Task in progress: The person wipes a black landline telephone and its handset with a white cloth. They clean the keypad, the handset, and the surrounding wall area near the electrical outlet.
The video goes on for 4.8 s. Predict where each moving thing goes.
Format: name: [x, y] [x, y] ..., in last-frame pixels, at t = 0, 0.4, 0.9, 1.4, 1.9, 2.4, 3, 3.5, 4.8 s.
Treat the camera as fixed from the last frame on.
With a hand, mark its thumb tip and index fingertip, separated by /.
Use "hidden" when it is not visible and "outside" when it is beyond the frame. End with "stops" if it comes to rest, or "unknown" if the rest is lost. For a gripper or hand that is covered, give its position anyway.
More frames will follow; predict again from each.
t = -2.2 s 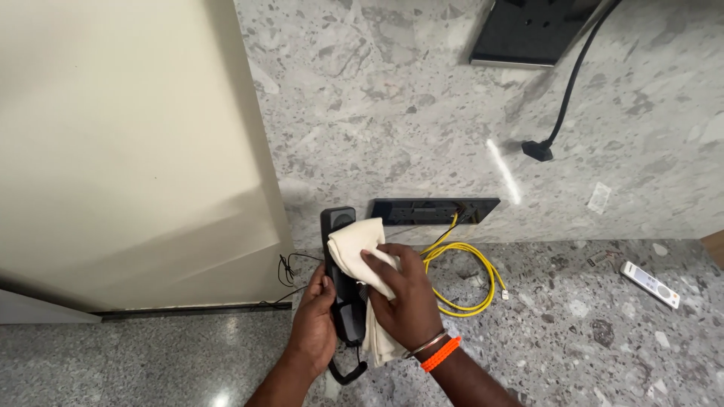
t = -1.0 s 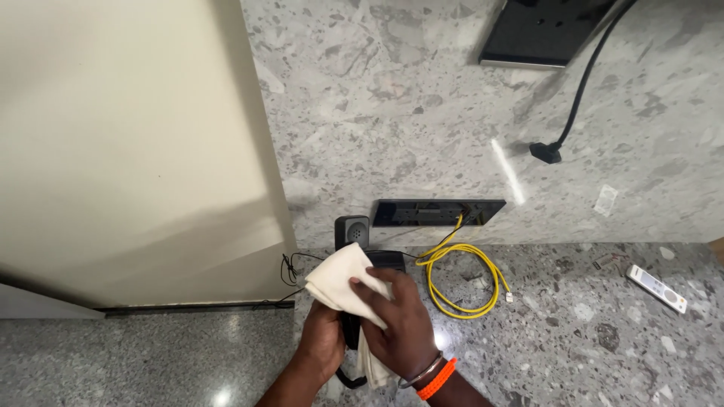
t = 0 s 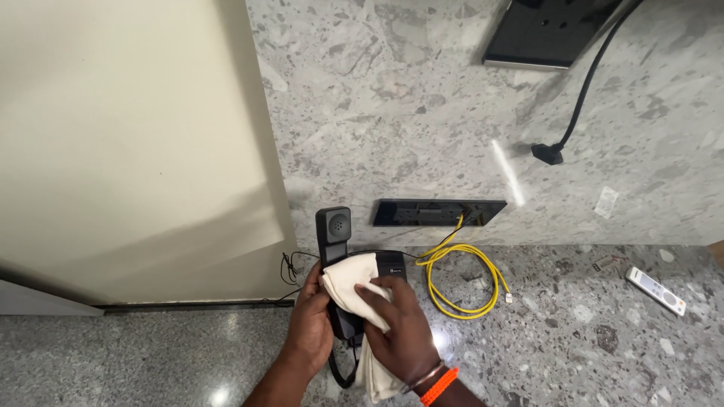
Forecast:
black telephone handset: [339, 276] [340, 276] [350, 281] [339, 278] [356, 283] [360, 289] [356, 294] [361, 293] [351, 281]
white cloth: [358, 289] [344, 302] [358, 279] [353, 315] [346, 295] [371, 247] [351, 288] [366, 252] [357, 285]
left hand: [334, 285]/[330, 258] [327, 280]/[334, 261] [341, 291]/[340, 266] [327, 278]/[335, 260] [353, 292]/[358, 281] [366, 298]/[353, 275] [365, 307]/[358, 283] [364, 298]/[354, 269] [351, 304]/[338, 262]
right hand: [370, 325]/[357, 287] [365, 342]/[349, 302] [374, 312]/[364, 276] [373, 354]/[358, 319] [369, 331]/[350, 295] [386, 279]/[374, 244] [374, 323]/[354, 289] [382, 283]/[369, 250] [376, 320]/[361, 284]

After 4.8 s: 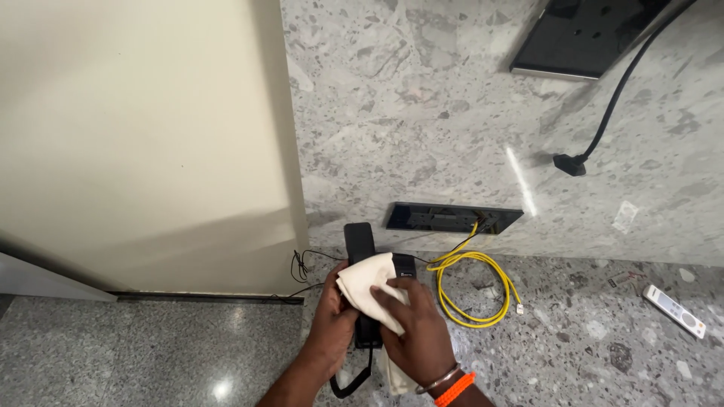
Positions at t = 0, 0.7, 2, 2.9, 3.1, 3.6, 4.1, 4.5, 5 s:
white cloth: [371, 289] [379, 291] [388, 299] [380, 310] [385, 295] [407, 267] [382, 312] [380, 330] [376, 287]
left hand: [362, 308]/[350, 265] [367, 299]/[349, 263] [371, 290]/[359, 264] [351, 283]/[363, 270] [357, 288]/[367, 271] [364, 288]/[379, 276] [356, 283]/[358, 265] [363, 278]/[353, 262] [366, 295]/[358, 264]
right hand: [388, 327]/[375, 290] [388, 328]/[381, 286] [390, 319]/[391, 286] [381, 332]/[378, 304] [388, 315]/[387, 283] [412, 281]/[414, 251] [384, 337]/[380, 306] [389, 363]/[381, 331] [389, 324]/[377, 286]

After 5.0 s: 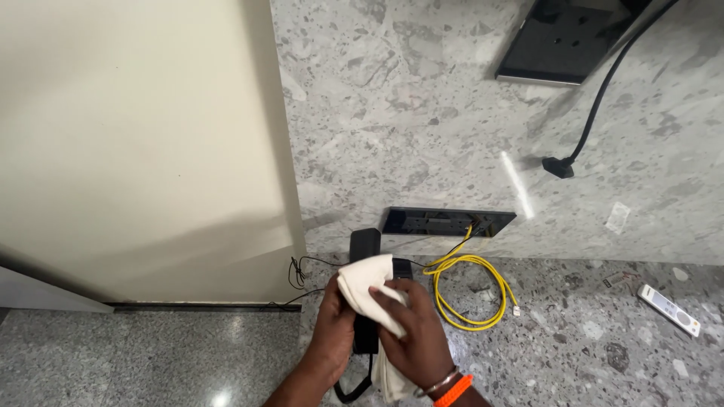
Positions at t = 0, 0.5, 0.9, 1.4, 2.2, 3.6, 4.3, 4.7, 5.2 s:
black telephone handset: [364, 291] [363, 292] [360, 293] [376, 317] [356, 301] [359, 303] [367, 318] [369, 320] [366, 310]
white cloth: [371, 292] [374, 287] [379, 334] [397, 277] [388, 353] [383, 364] [383, 310] [399, 285] [381, 309]
left hand: [362, 300]/[354, 270] [361, 305]/[353, 269] [360, 307]/[349, 272] [369, 324]/[361, 294] [354, 310]/[342, 281] [356, 310]/[343, 282] [366, 315]/[362, 296] [370, 312]/[372, 302] [361, 309]/[367, 301]
right hand: [385, 328]/[372, 291] [384, 320]/[373, 283] [394, 376]/[379, 339] [400, 292]/[398, 266] [403, 390]/[390, 355] [407, 400]/[388, 370] [388, 337]/[382, 305] [399, 293]/[399, 274] [390, 328]/[377, 301]

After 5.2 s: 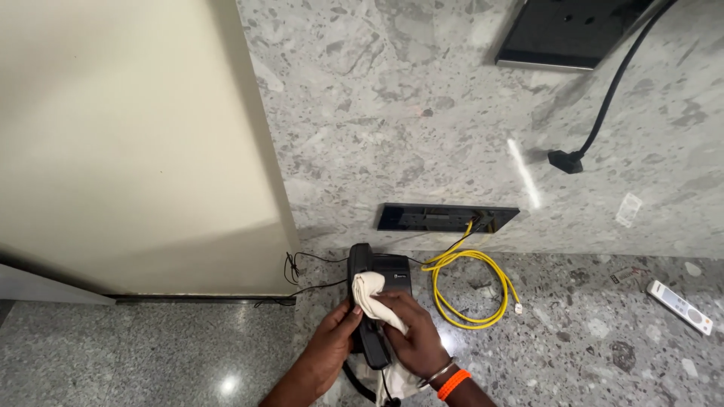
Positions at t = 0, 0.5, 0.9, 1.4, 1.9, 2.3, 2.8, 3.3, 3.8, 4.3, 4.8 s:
black telephone handset: [363, 306] [351, 310] [345, 310] [344, 304] [359, 312] [363, 321] [359, 317] [365, 316] [369, 317] [369, 315] [367, 311]
white cloth: [378, 308] [382, 344] [389, 376] [375, 349] [374, 319] [383, 289] [366, 310] [369, 292] [372, 280] [364, 281] [364, 290]
left hand: [358, 306]/[366, 297] [355, 309]/[360, 301] [352, 304]/[353, 299] [354, 299]/[344, 290] [362, 316]/[351, 295] [379, 330]/[359, 307] [371, 327]/[351, 294] [378, 334]/[359, 294] [383, 338]/[363, 301] [383, 334]/[364, 304] [374, 331]/[355, 290]
right hand: [387, 327]/[374, 300] [396, 363]/[380, 338] [411, 401]/[390, 379] [394, 376]/[376, 348] [390, 343]/[375, 314] [390, 310]/[384, 278] [384, 342]/[369, 311] [386, 323]/[372, 292] [387, 307]/[376, 278] [381, 309]/[367, 281] [379, 321]/[367, 293]

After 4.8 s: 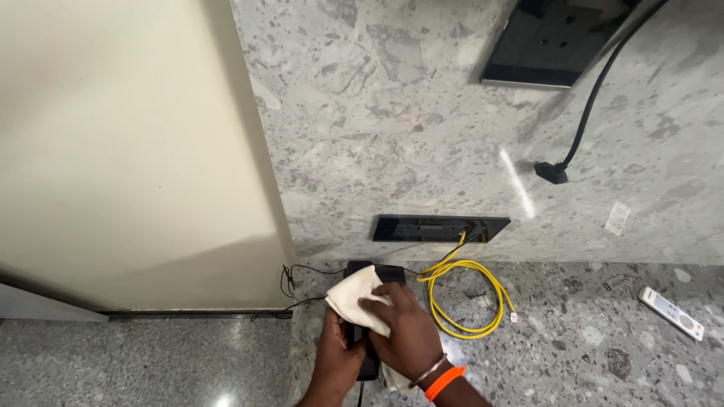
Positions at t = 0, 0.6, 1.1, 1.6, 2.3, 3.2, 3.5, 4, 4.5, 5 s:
black telephone handset: [362, 321] [362, 322] [363, 323] [360, 317] [365, 319] [354, 307] [361, 312] [366, 318] [363, 315] [367, 321]
white cloth: [359, 300] [352, 292] [370, 273] [355, 301] [357, 296] [367, 306] [354, 294] [371, 278] [350, 299] [368, 279]
left hand: [369, 341]/[350, 300] [368, 344]/[352, 305] [374, 340]/[355, 308] [364, 336]/[349, 295] [368, 340]/[351, 296] [363, 324]/[345, 297] [364, 337]/[350, 296] [375, 337]/[356, 303] [366, 337]/[352, 298] [376, 340]/[358, 306]
right hand: [374, 330]/[361, 302] [368, 321]/[354, 295] [381, 296]/[374, 266] [371, 334]/[358, 303] [373, 330]/[360, 300] [378, 338]/[370, 305] [366, 325]/[356, 295] [382, 309]/[376, 277] [365, 330]/[353, 301] [378, 310]/[372, 279]

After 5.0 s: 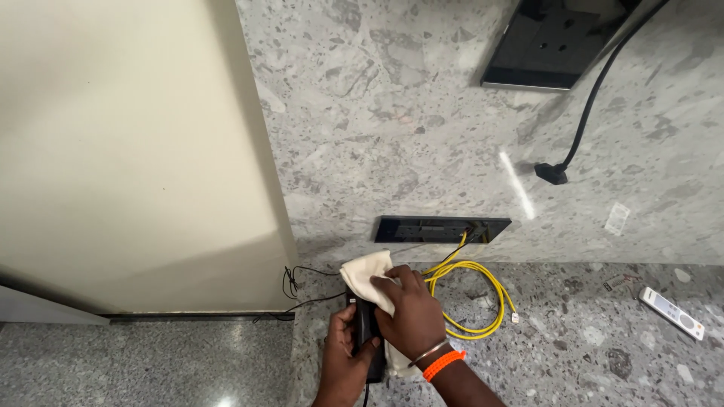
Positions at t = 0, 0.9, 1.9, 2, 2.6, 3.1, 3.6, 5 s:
black telephone handset: [369, 323] [368, 319] [355, 307] [352, 306] [351, 309] [354, 321] [363, 318] [364, 318]
white cloth: [370, 280] [360, 272] [366, 309] [364, 318] [381, 355] [388, 357] [398, 366] [402, 369]
left hand: [378, 342]/[359, 308] [374, 339]/[357, 306] [358, 322]/[347, 298] [358, 321]/[342, 293] [348, 319]/[340, 296] [355, 331]/[344, 309] [364, 329]/[354, 307] [359, 334]/[350, 307]
right hand: [380, 311]/[373, 280] [375, 301]/[365, 272] [378, 347]/[368, 308] [376, 359]/[367, 318] [396, 387]/[385, 356] [403, 391]/[393, 357] [411, 397]/[405, 367] [416, 388]/[411, 372]

